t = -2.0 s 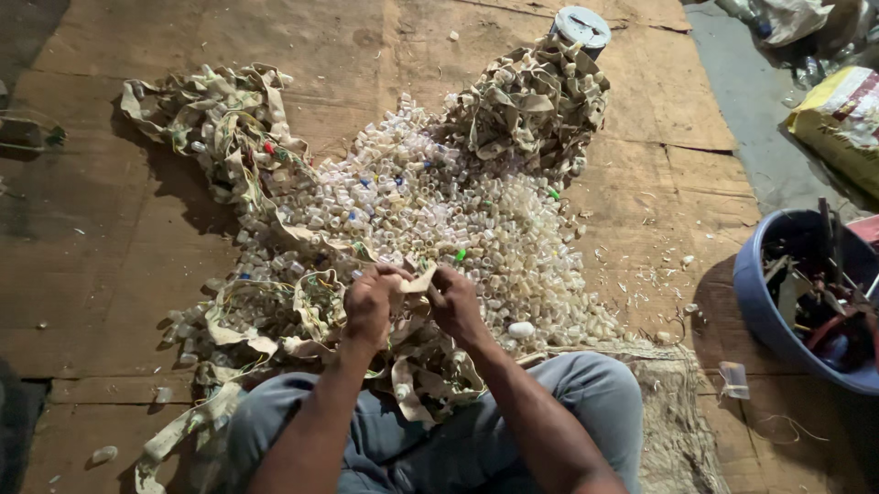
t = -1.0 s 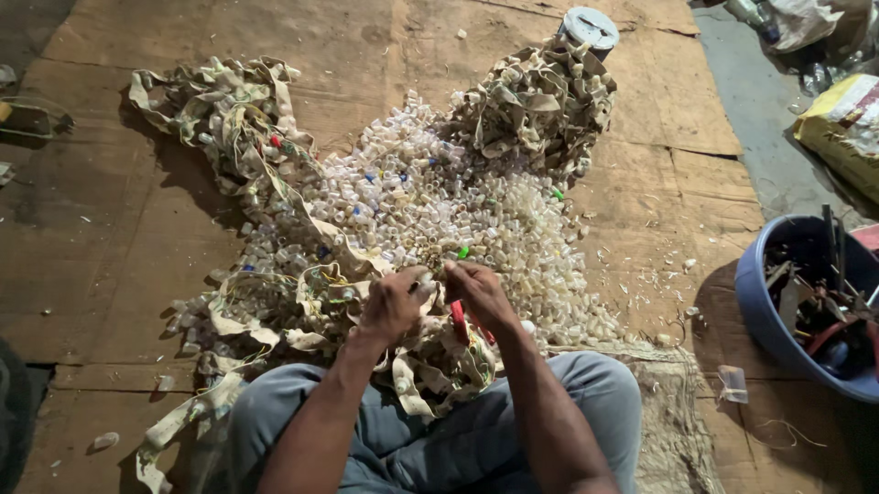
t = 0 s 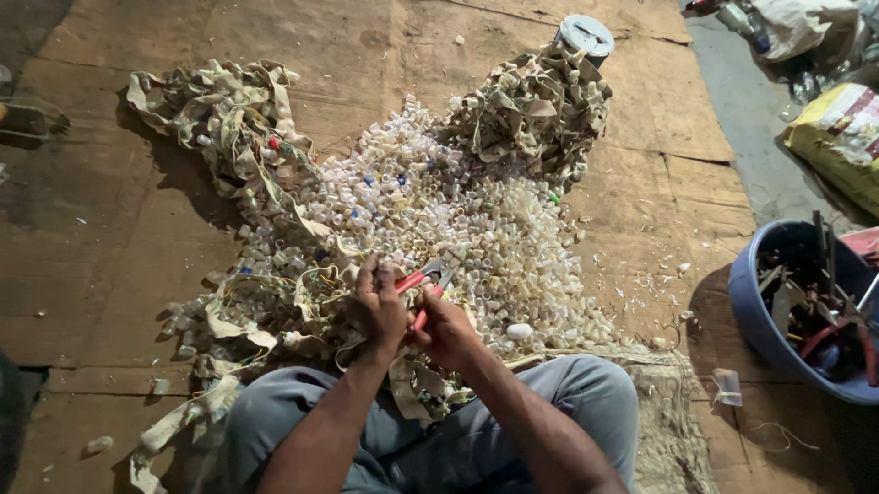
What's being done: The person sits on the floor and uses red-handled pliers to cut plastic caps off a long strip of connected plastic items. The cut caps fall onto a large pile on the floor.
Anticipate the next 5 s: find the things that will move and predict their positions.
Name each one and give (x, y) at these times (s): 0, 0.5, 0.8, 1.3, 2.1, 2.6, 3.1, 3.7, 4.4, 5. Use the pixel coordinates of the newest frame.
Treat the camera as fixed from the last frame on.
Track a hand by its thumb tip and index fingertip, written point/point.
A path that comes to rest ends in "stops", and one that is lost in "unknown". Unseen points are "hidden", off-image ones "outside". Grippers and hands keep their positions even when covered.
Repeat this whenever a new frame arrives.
red-handled pliers: (427, 281) (478, 256) (421, 291) (423, 290) (436, 279) (444, 277) (503, 304) stops
long beige strip with plastic caps: (374, 270) (363, 261) (362, 258) (366, 264) (341, 250) (333, 242) (370, 261) (399, 272) (408, 269) (428, 263)
left hand: (383, 264)/(381, 254) (377, 256)/(383, 249) (375, 261)/(381, 251) (383, 264)/(384, 250) (348, 249)/(351, 243) (336, 237)/(332, 227) (378, 258)/(371, 246) (411, 274)/(415, 275) (425, 286)/(406, 285) (425, 300)/(407, 273)
right hand: (430, 288)/(419, 305) (469, 304)/(462, 288) (447, 321)/(435, 312) (450, 327)/(438, 317) (432, 314)/(436, 318) (450, 310)/(455, 312) (429, 293)/(434, 264) (419, 300)/(415, 276) (437, 275)/(429, 272) (455, 266)/(445, 266)

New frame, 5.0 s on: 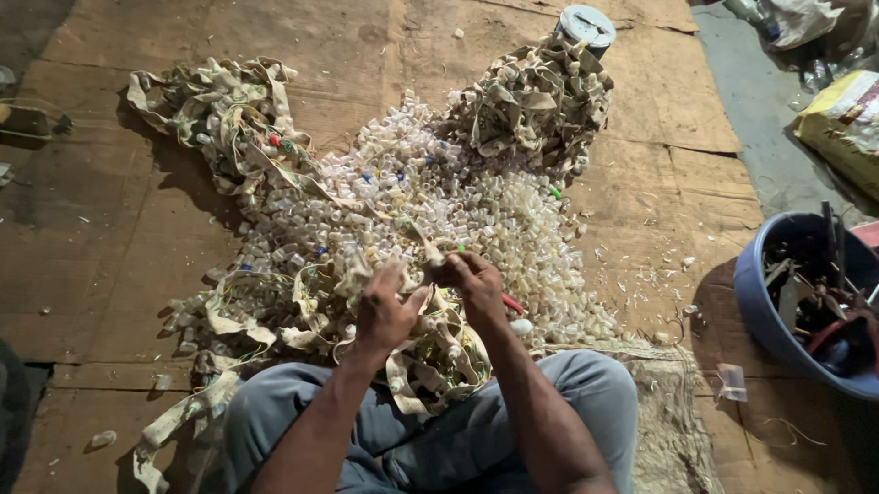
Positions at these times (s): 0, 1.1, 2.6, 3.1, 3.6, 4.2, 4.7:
red-handled pliers: (510, 302) (469, 290) (446, 254) (412, 284) (416, 285) (423, 282) (455, 277)
long beige strip with plastic caps: (427, 257) (370, 258) (349, 250) (353, 246) (358, 245) (353, 250) (366, 254)
left hand: (424, 293)/(406, 266) (394, 266)/(373, 239) (366, 251)/(338, 232) (377, 256)/(350, 224) (379, 259)/(358, 226) (370, 255)/(350, 234) (369, 258)/(374, 251)
right hand: (454, 259)/(444, 259) (478, 301)/(494, 289) (442, 308)/(443, 285) (449, 324)/(441, 322) (447, 324)/(446, 307) (434, 306)/(435, 314) (468, 305)/(467, 301)

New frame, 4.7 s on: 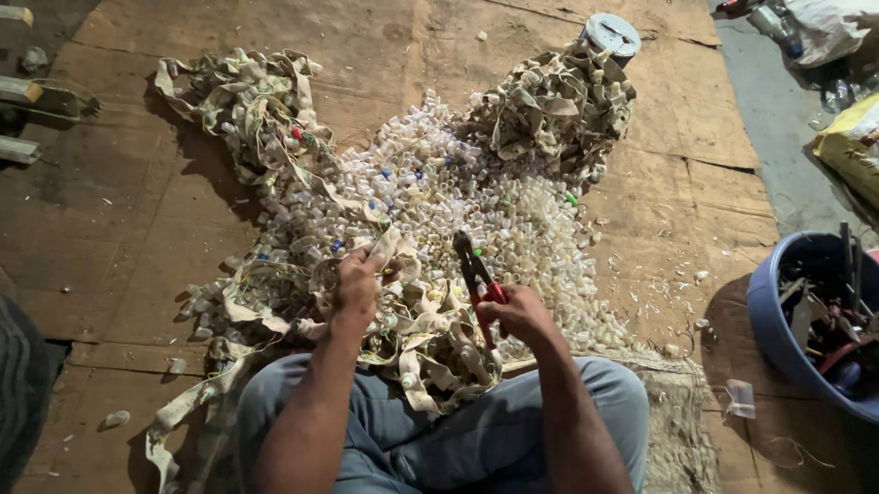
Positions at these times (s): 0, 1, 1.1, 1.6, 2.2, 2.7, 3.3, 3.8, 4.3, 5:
red-handled pliers: (477, 280) hidden hidden (477, 293) (462, 270) (441, 285) (436, 289) (426, 297) (427, 294) (444, 288)
long beige strip with plastic caps: (380, 251) (400, 258) (402, 260) (381, 258) (379, 259) (353, 260) (363, 249) stops
left hand: (383, 256)/(388, 249) (426, 273)/(408, 272) (426, 271)/(405, 270) (397, 265)/(384, 254) (403, 261)/(375, 259) (358, 252)/(342, 252) (388, 249)/(362, 237) (391, 250)/(367, 252) (389, 252)/(366, 249) (390, 253)/(378, 242)
right hand: (481, 307)/(479, 303) (448, 280)/(442, 274) (453, 275)/(447, 271) (480, 303)/(491, 305) (455, 282)/(440, 285) (432, 303)/(423, 317) (443, 335)/(436, 318) (441, 336)/(438, 332) (429, 332)/(436, 308) (438, 307)/(444, 317)

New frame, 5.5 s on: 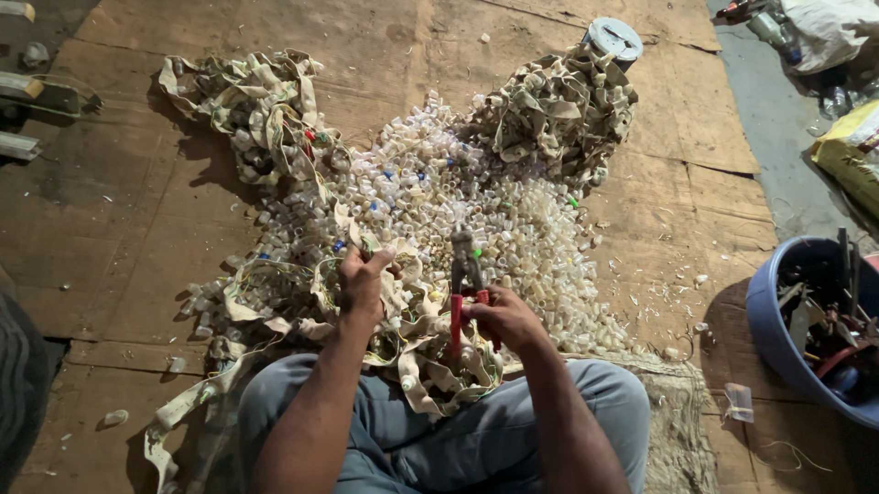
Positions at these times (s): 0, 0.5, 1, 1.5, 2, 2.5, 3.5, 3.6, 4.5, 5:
red-handled pliers: (464, 285) (469, 332) (469, 332) (469, 332) (469, 332) (457, 306) (441, 264) (442, 264) (433, 287) (435, 289)
long beige strip with plastic caps: (367, 248) (397, 257) (421, 272) (410, 262) (406, 257) (390, 256) (381, 254) (375, 252) (370, 246) (379, 246)
left hand: (391, 249)/(381, 243) (413, 269)/(423, 274) (444, 316)/(438, 312) (416, 265)/(414, 280) (418, 271)/(417, 280) (409, 268)/(399, 262) (390, 254)/(388, 253) (385, 252)/(385, 257) (383, 253)/(378, 247) (395, 254)/(387, 250)
right hand: (465, 310)/(464, 307) (454, 281)/(451, 271) (445, 277)/(443, 270) (436, 285)/(440, 264) (451, 269)/(444, 272) (450, 327)/(472, 344) (437, 282)/(425, 297) (439, 284)/(430, 299) (459, 333)/(456, 322) (456, 333)/(450, 318)

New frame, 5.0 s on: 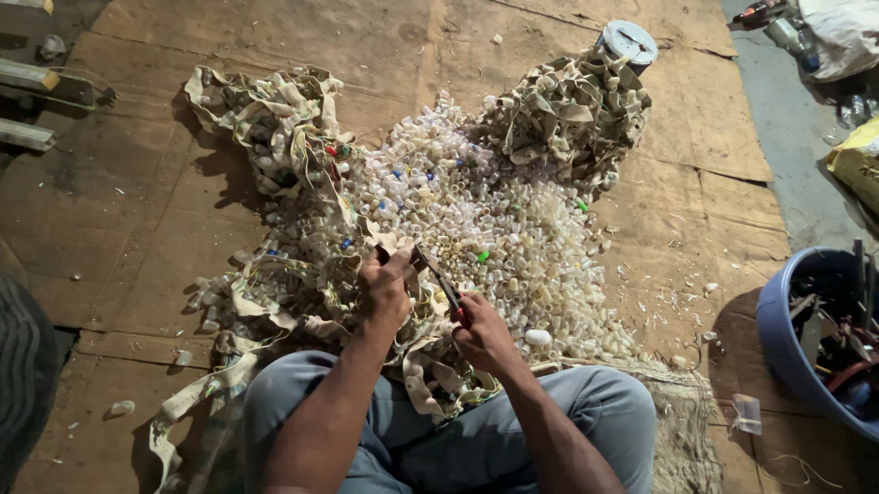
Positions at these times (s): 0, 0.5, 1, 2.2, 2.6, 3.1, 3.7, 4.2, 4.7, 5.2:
red-handled pliers: (446, 288) (443, 288) (446, 290) (479, 327) stops
long beige strip with plastic caps: (390, 244) (387, 244) (383, 244) (397, 244) (379, 140) (401, 223) (373, 223) (332, 168) (332, 138) (435, 284)
left hand: (405, 252)/(398, 248) (406, 251)/(394, 244) (402, 252)/(394, 239) (414, 260)/(418, 270) (399, 245)/(413, 246) (358, 245)/(361, 241) (327, 186)/(321, 181) (288, 71)/(285, 55) outside (442, 302)/(432, 329)
right hand: (465, 333)/(459, 317) (450, 306)/(455, 300) (443, 312)/(446, 313) (424, 238)/(414, 228) (408, 141)/(400, 133) (517, 284)/(511, 274) (476, 354)/(470, 352) (526, 288)/(522, 283) (513, 292)/(501, 286) (487, 294)/(479, 285)

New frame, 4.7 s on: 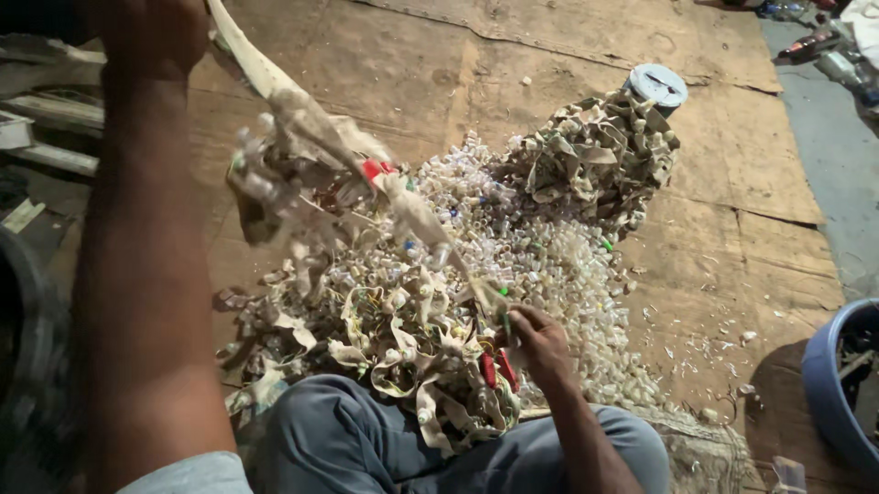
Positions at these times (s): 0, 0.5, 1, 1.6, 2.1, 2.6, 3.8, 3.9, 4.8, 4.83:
red-handled pliers: (494, 362) (494, 362) (494, 362) (494, 362) (493, 320) (445, 346) (466, 305) (488, 298) (433, 335) (434, 335)
long beige strip with plastic caps: (343, 165) (439, 304) (445, 298) (419, 291) (403, 285) (395, 282) stops
left hand: (224, 28)/(179, 8) (446, 321)/(436, 347) (466, 306)/(465, 305) (441, 303)/(440, 297) (423, 296)/(412, 279) (415, 289)/(414, 280) (412, 290)/(408, 287) (423, 290)/(421, 292) (416, 289)/(414, 281) (416, 289)/(414, 281)
right hand: (515, 315)/(504, 309) (489, 316)/(481, 307) (486, 320)/(480, 310) (517, 330)/(516, 315) (512, 317)/(514, 322) (468, 379)/(460, 377) (458, 359)/(461, 346) (483, 347)/(484, 328) (459, 382)/(459, 370) (458, 381)/(459, 368)

